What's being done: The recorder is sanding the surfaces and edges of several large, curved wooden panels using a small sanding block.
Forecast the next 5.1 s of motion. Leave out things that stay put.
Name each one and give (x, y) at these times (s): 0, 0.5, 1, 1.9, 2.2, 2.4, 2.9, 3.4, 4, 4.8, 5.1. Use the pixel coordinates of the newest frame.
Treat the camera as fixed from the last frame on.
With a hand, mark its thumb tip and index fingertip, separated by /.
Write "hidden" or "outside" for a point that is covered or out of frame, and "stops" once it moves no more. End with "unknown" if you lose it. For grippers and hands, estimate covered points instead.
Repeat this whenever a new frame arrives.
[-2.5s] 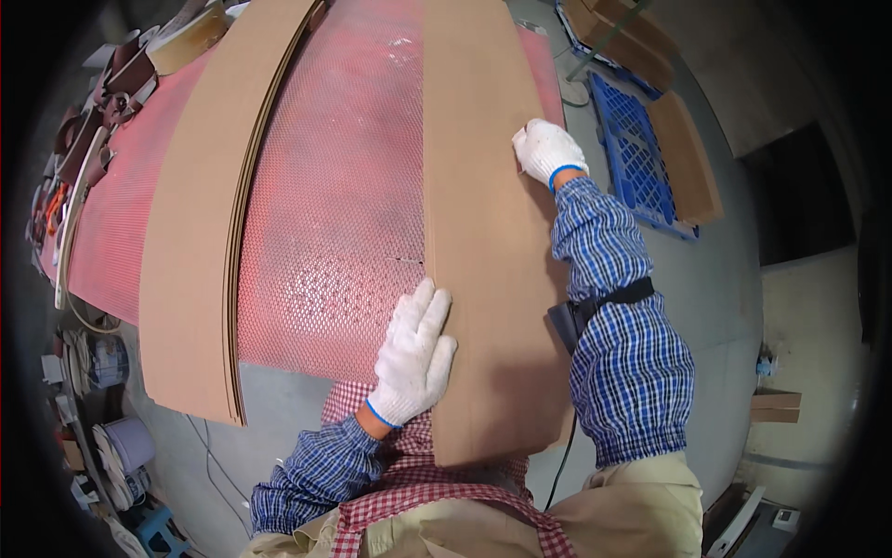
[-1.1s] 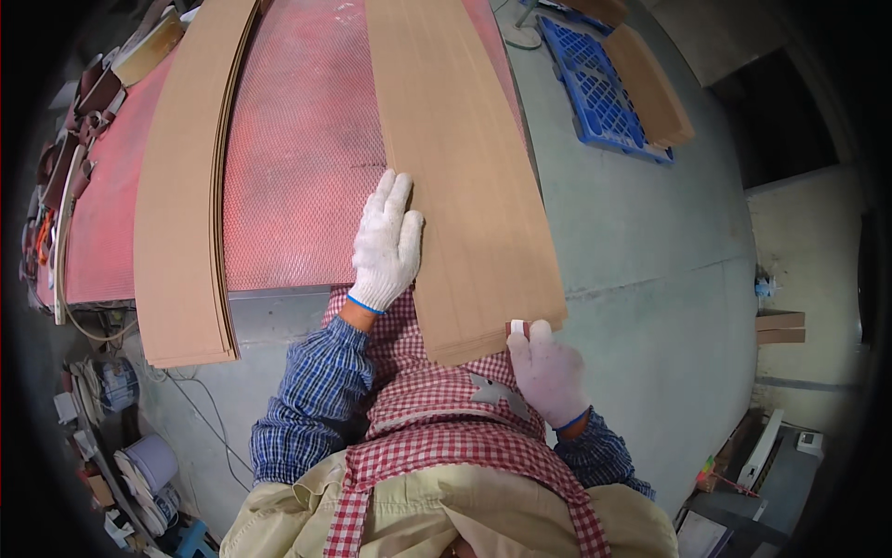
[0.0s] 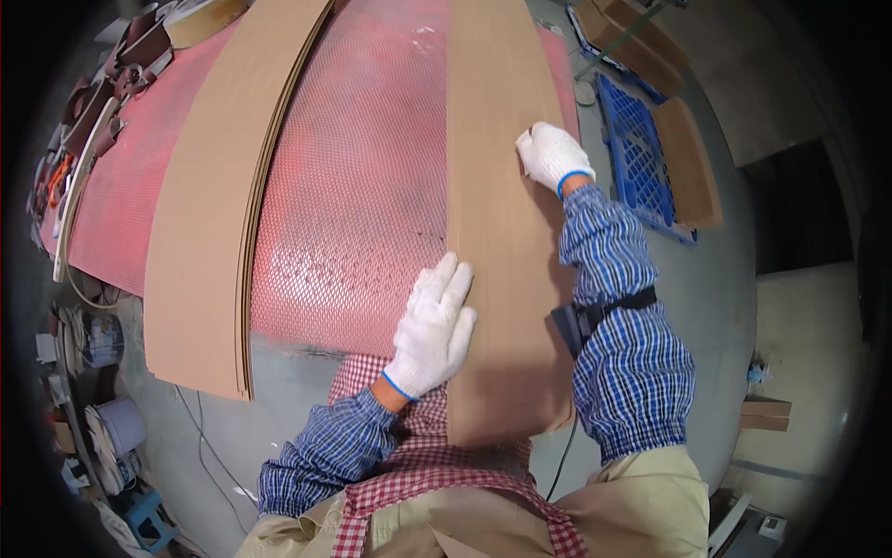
small sanding block: (524, 149) (536, 395) (516, 421) (508, 143) (507, 143) (513, 223) (508, 430) (496, 414) (485, 153) (494, 397) (563, 366)
left hand: (466, 313)/(463, 267) (463, 290)/(459, 249) (461, 291)/(459, 250) (468, 318)/(464, 270) (470, 313)/(464, 267) (468, 304)/(464, 261) (466, 291)/(459, 250) (469, 291)/(463, 250) (468, 315)/(461, 269) (462, 306)/(448, 261) (448, 332)/(431, 297)
right hand: (525, 137)/(535, 145) (532, 402)/(544, 403) (513, 425)/(522, 434) (508, 133)/(519, 142) (508, 136)/(516, 149) (514, 220)/(527, 227) (508, 434)/(519, 435) (491, 420)/(507, 424) (486, 142)/(497, 149) (501, 386)/(515, 392) (562, 372)/(568, 373)

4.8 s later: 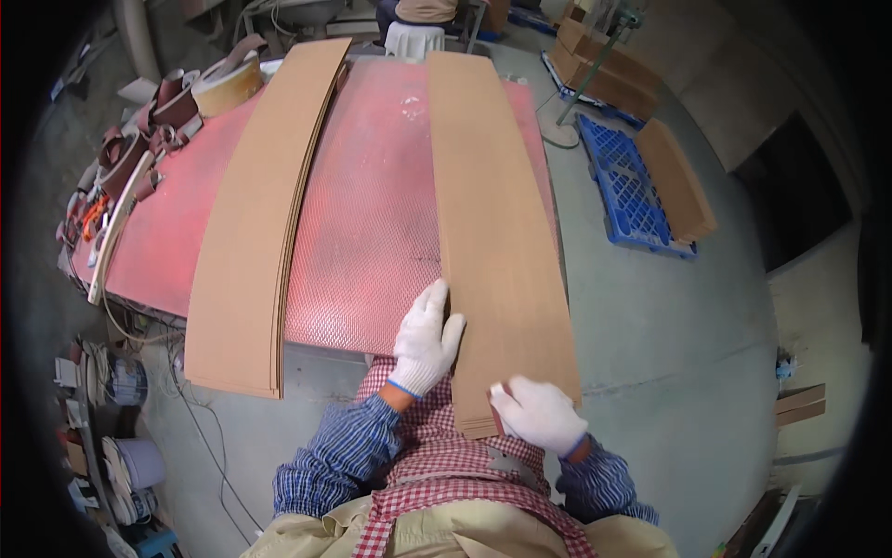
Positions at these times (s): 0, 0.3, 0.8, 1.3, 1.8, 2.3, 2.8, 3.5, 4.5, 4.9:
small sanding block: (498, 396) (560, 366) (522, 381) (531, 382) (529, 381) (530, 382) (553, 380) (565, 409) (527, 186) (539, 236)
long curved wooden panel: (489, 216) (488, 221) (465, 220) (383, 205) (261, 190) (264, 190) (262, 199) stops
left hand: (462, 318)/(446, 281) (453, 343)/(437, 316) (404, 318)/(409, 317) (275, 296)/(283, 301) (187, 290)/(196, 303) (189, 282)/(193, 300) (196, 286)/(193, 290) (447, 293)/(434, 260) (453, 318)/(442, 281) (455, 309)/(445, 276)
right hand: (502, 383)/(517, 392) (559, 370)/(567, 373) (524, 385)/(536, 393) (528, 383)/(541, 393) (528, 383)/(544, 392) (530, 382)/(544, 391) (555, 377)/(562, 390) (567, 407)/(575, 412) (524, 182)/(533, 186) (539, 232)/(550, 237)

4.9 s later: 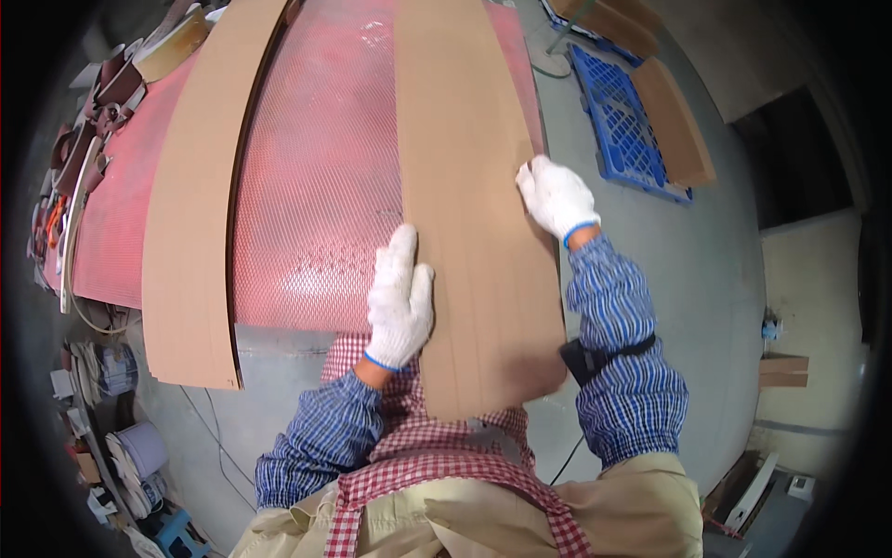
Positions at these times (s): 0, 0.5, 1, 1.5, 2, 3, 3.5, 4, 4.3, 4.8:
small sanding block: (525, 176) (545, 395) (532, 382) (509, 173) (500, 125) (517, 390) (506, 263) (480, 108) (489, 164) (515, 394)
right hand: (526, 172)/(539, 177) (549, 396)/(552, 399) (531, 388)/(539, 397) (506, 171)/(520, 180) (499, 117)/(510, 123) (514, 396)/(526, 404) (502, 264)/(518, 272) (479, 98)/(491, 104) (489, 157)/(504, 164) (514, 403)/(521, 400)

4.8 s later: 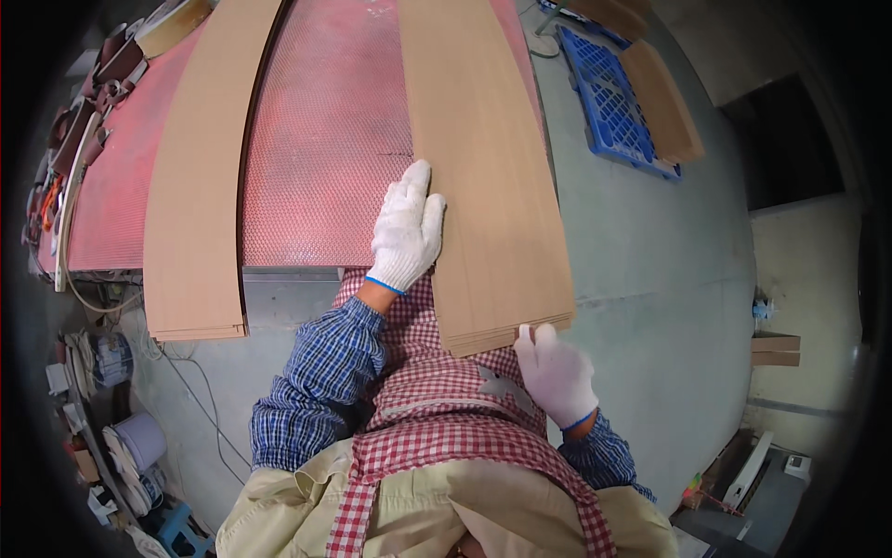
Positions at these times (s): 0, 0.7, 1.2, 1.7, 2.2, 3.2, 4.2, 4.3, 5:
small sanding block: (524, 335) (500, 264) (463, 83) (473, 141) (502, 344) (451, 113) (516, 294) (549, 282) (526, 291)
long curved wooden panel: (481, 142) (481, 142) (481, 142) (481, 142) (481, 142) (481, 142) (481, 142) (467, 116) (457, 113)
left hand: (438, 200)/(422, 166) (440, 204)/(424, 168) (444, 227)/(426, 184) (442, 210)/(425, 173) (441, 200)/(426, 167) (443, 222)/(425, 181) (433, 238)/(411, 204) (431, 248)/(411, 221) (393, 218)/(392, 215)
right hand: (523, 343)/(530, 341) (498, 265)/(510, 272) (464, 76)/(474, 86) (477, 134)/(492, 141) (501, 345)/(513, 352) (450, 104)/(465, 112) (518, 296)/(526, 309) (547, 287)/(550, 299) (526, 295)/(529, 302)

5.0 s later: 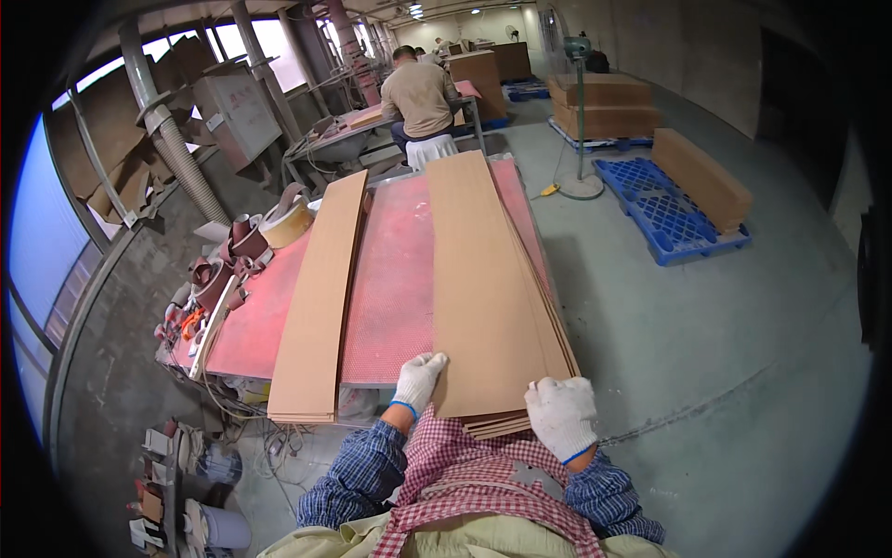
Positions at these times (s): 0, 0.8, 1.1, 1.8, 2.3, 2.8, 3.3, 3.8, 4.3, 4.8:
small sanding block: (534, 389) (538, 389) (538, 386) (548, 387) (554, 389) (562, 373) (576, 411) (560, 367) (513, 245) (524, 266)
long curved wooden panel: (481, 276) (392, 287) (337, 283) (322, 296) (319, 299) stops
left hand: (440, 357)/(444, 358) (327, 355)/(335, 363) (289, 357)/(298, 368) (275, 372)/(278, 385) (278, 374)/(279, 386) (271, 373)/(263, 367) (440, 334)/(427, 315) (456, 330)/(447, 312) (455, 345)/(446, 321) (460, 338)/(449, 316)
right hand: (532, 391)/(543, 399) (537, 384)/(551, 395) (542, 383)/(539, 373) (553, 390)/(542, 370) (558, 392)/(550, 376) (558, 369)/(571, 370) (574, 406)/(588, 411) (557, 367)/(571, 371) (509, 240)/(522, 241) (519, 263)/(533, 264)

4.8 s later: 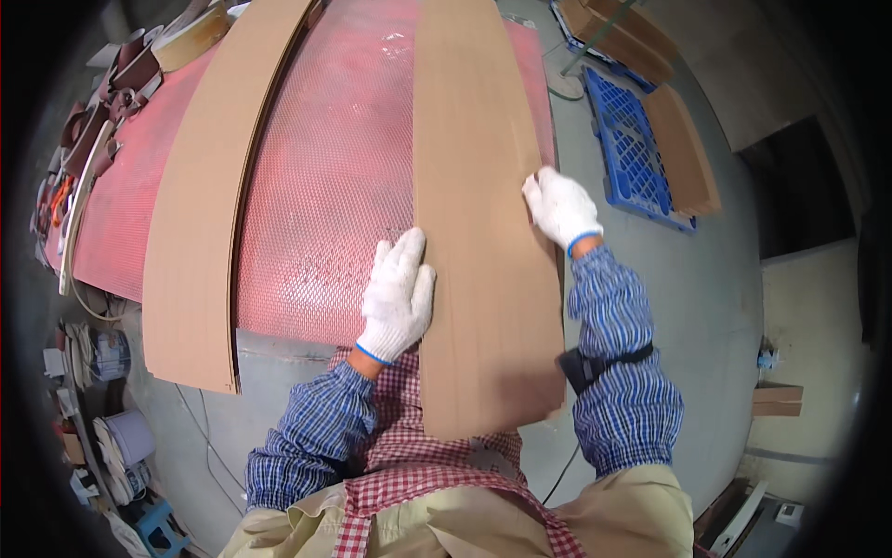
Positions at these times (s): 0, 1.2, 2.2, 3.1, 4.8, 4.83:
small sanding block: (531, 188) (531, 351) (520, 229) (514, 405) (514, 420) (512, 418)
right hand: (529, 183)/(541, 189) (523, 357)/(537, 362) (519, 226)/(532, 234) (510, 408)/(523, 417) (510, 432)/(514, 431) (507, 434)/(512, 432)

